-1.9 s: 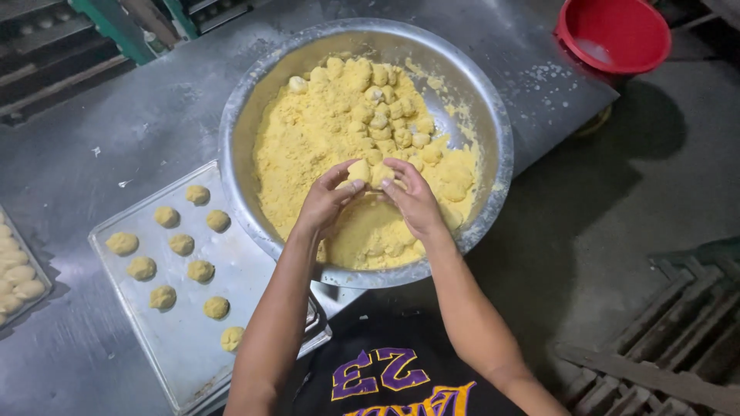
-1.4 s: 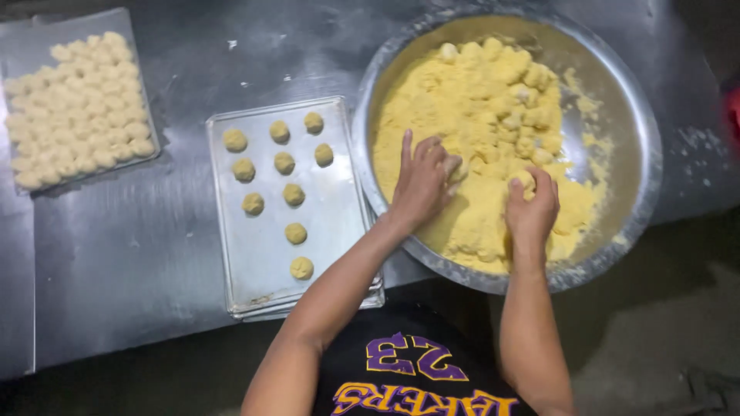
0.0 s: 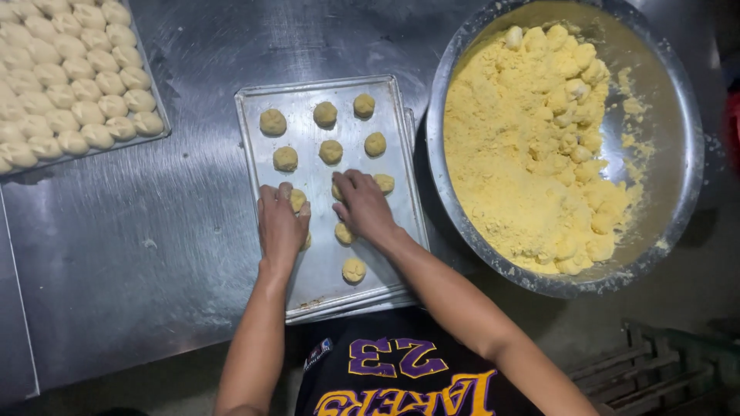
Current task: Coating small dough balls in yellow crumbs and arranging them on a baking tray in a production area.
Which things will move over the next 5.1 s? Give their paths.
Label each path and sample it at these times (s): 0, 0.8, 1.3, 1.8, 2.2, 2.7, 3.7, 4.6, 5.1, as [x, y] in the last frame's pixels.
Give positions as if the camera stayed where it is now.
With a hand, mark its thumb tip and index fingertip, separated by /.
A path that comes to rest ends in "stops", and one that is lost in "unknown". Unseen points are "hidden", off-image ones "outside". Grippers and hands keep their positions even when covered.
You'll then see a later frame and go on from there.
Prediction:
yellow crumb-coated dough ball: [304, 240] [304, 240] [304, 240] [304, 240] [304, 240] [304, 240] [304, 240] [304, 240] [286, 250]
yellow crumb-coated dough ball: hidden hidden hidden [554, 188] [533, 190] [530, 198] [528, 174] [289, 287] [295, 301]
yellow crumb-coated dough ball: hidden hidden [652, 226] [611, 210] [585, 202] [582, 200] [560, 182] [378, 230] hidden
left hand: [307, 206]/[292, 188] [531, 226]/[547, 189] [573, 255]/[576, 245] [567, 188]/[567, 181] [552, 207]/[548, 181] [543, 213]/[552, 187] [538, 186]/[537, 163] [302, 291]/[283, 275] [297, 262]/[285, 236]
right hand: [340, 202]/[341, 173] [591, 240]/[604, 219] [651, 226]/[654, 218] [610, 221]/[611, 192] [573, 211]/[579, 185] [576, 211]/[581, 181] [568, 196]/[581, 172] [371, 238]/[377, 217] [371, 227]/[385, 204]

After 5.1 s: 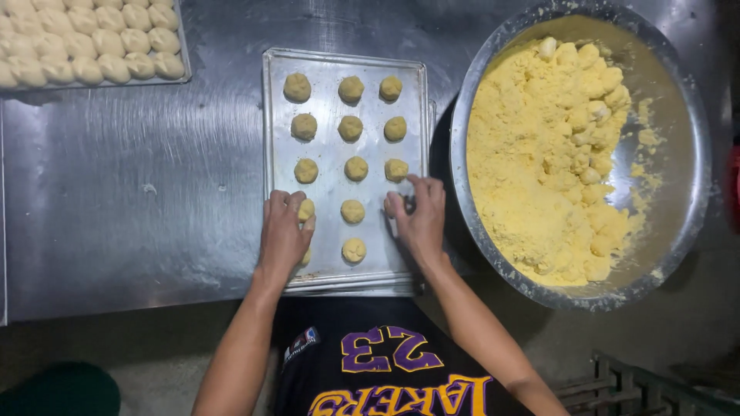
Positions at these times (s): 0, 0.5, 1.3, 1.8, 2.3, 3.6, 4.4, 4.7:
yellow crumb-coated dough ball: [304, 209] [329, 228] stops
yellow crumb-coated dough ball: [395, 170] [390, 165] [432, 184] stops
yellow crumb-coated dough ball: hidden hidden hidden [658, 227] [626, 232] [695, 244] [420, 263] [422, 258]
left hand: [314, 222]/[306, 194] [305, 181]/[300, 162] [566, 220]/[570, 174] [659, 198]/[606, 171] [625, 208]/[609, 188] [590, 238]/[597, 197] [394, 283]/[389, 257] [394, 292]/[384, 259]
right hand: [390, 198]/[408, 177] [382, 173]/[396, 153] [605, 265]/[609, 248] [644, 229]/[661, 214] [635, 251]/[644, 222] [684, 240]/[697, 231] [413, 274]/[422, 255] [419, 246]/[424, 213]

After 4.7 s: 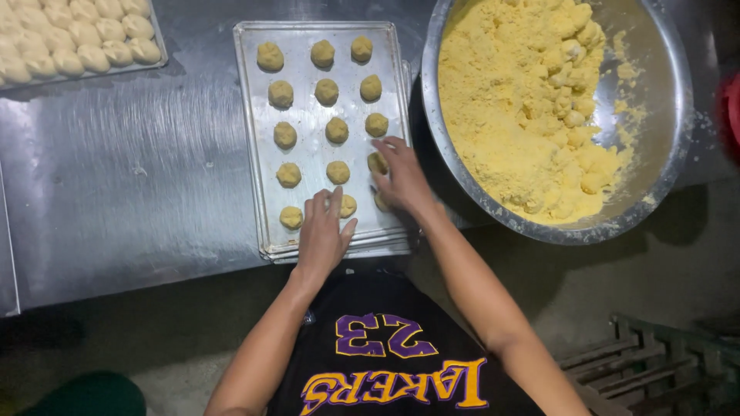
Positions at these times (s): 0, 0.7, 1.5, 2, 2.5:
left hand: [351, 223]/[337, 190] [383, 182]/[368, 148] [580, 62]/[585, 83] [278, 159]/[267, 144] [258, 242]/[248, 235]
right hand: [374, 178]/[375, 145] [480, 138]/[476, 121] [607, 117]/[618, 89] [490, 226]/[482, 213] [413, 212]/[417, 199]

